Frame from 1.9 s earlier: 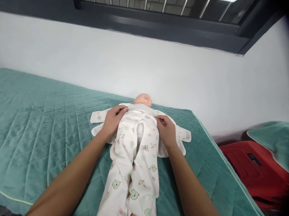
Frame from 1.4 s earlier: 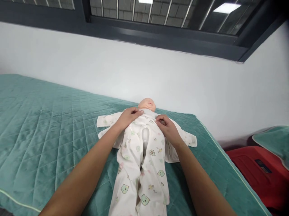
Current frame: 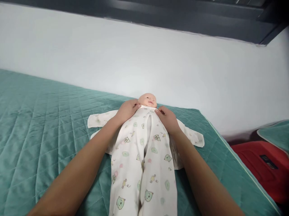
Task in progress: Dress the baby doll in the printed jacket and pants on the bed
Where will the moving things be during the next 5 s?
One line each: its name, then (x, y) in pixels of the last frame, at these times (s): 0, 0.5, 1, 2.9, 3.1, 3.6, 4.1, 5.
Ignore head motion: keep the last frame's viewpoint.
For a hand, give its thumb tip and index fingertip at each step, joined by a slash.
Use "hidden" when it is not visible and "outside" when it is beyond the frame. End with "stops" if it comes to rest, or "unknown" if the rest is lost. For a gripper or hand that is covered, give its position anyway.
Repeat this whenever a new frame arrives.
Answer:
white printed baby pants: (143, 157) (143, 155) (142, 155) (143, 157) (143, 156) (139, 163) (141, 167) (140, 176)
right hand: (157, 110)/(158, 115) (156, 111)/(155, 112) (160, 114)/(153, 111) (162, 115)/(155, 113) (161, 115)/(155, 113) (164, 117)/(157, 111) (181, 182)/(180, 169) outside

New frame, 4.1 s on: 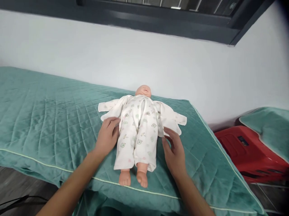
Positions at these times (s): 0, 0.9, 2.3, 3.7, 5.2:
left hand: (118, 127)/(122, 121) (116, 172)/(118, 168) (133, 167)/(138, 162) (109, 152)/(114, 143) (125, 132)/(130, 129)
right hand: (163, 138)/(163, 130) (133, 168)/(128, 168) (152, 171)/(150, 163) (163, 166)/(157, 159) (159, 142)/(149, 140)

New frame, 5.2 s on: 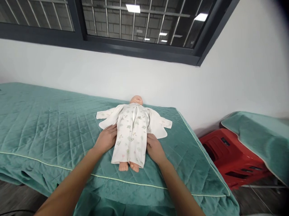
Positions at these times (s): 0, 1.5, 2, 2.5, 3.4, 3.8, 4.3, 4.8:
white printed baby jacket: (134, 120) (134, 122) (133, 120) (129, 117) (133, 115) (134, 117) stops
left hand: (119, 134)/(123, 132) (105, 125)/(102, 121) (103, 121)/(101, 122) (101, 120)/(100, 121) (128, 104)/(129, 107) (135, 103)/(133, 104) (138, 99)/(136, 101) (137, 101)/(137, 103)
right hand: (146, 141)/(139, 140) (162, 132)/(162, 129) (156, 118)/(158, 119) (132, 127)/(130, 130) (139, 102)/(140, 107) (138, 104)/(140, 107) (140, 101)/(140, 103) (139, 102)/(137, 102)

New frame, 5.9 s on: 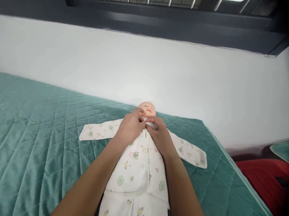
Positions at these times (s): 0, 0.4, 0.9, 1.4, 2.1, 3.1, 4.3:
left hand: (142, 122)/(146, 113) (141, 123)/(147, 116) (141, 119)/(147, 118) (140, 126)/(146, 122) (141, 122)/(145, 122) (144, 135)/(142, 136) (139, 141)/(136, 135)
right hand: (147, 125)/(145, 121) (147, 125)/(147, 122) (154, 124)/(150, 119) (147, 140)/(144, 129) (145, 140)/(147, 139) (144, 139)/(145, 135) (140, 143)/(140, 133)

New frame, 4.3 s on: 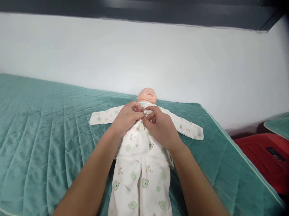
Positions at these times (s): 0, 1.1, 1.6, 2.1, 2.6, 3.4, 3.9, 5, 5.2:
left hand: (144, 116)/(141, 112) (147, 129)/(146, 127) (146, 127)/(141, 128) (146, 127)/(144, 127) (149, 127)/(148, 127) (149, 128)/(147, 127) (148, 129)/(147, 126) (141, 131)/(145, 125) (143, 136)/(147, 131)
right hand: (145, 119)/(144, 111) (152, 132)/(153, 132) (150, 131)/(151, 132) (153, 121)/(156, 128) (149, 121)/(153, 129) (149, 120)/(151, 123) (150, 119)/(150, 122) (153, 116)/(155, 125) (162, 111)/(168, 122)

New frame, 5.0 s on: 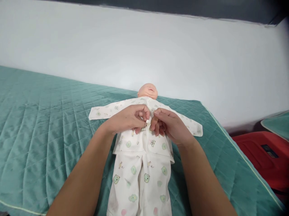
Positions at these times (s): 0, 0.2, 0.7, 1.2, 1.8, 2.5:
left hand: (142, 127)/(147, 120) (145, 132)/(149, 126) (157, 119)/(155, 115) (157, 120)/(153, 116) (157, 119)/(152, 115) (161, 115)/(160, 113)
right hand: (155, 111)/(157, 121) (164, 106)/(170, 118) (160, 110)/(166, 122) (153, 110)/(153, 121) (155, 106)/(151, 122) (165, 105)/(170, 127)

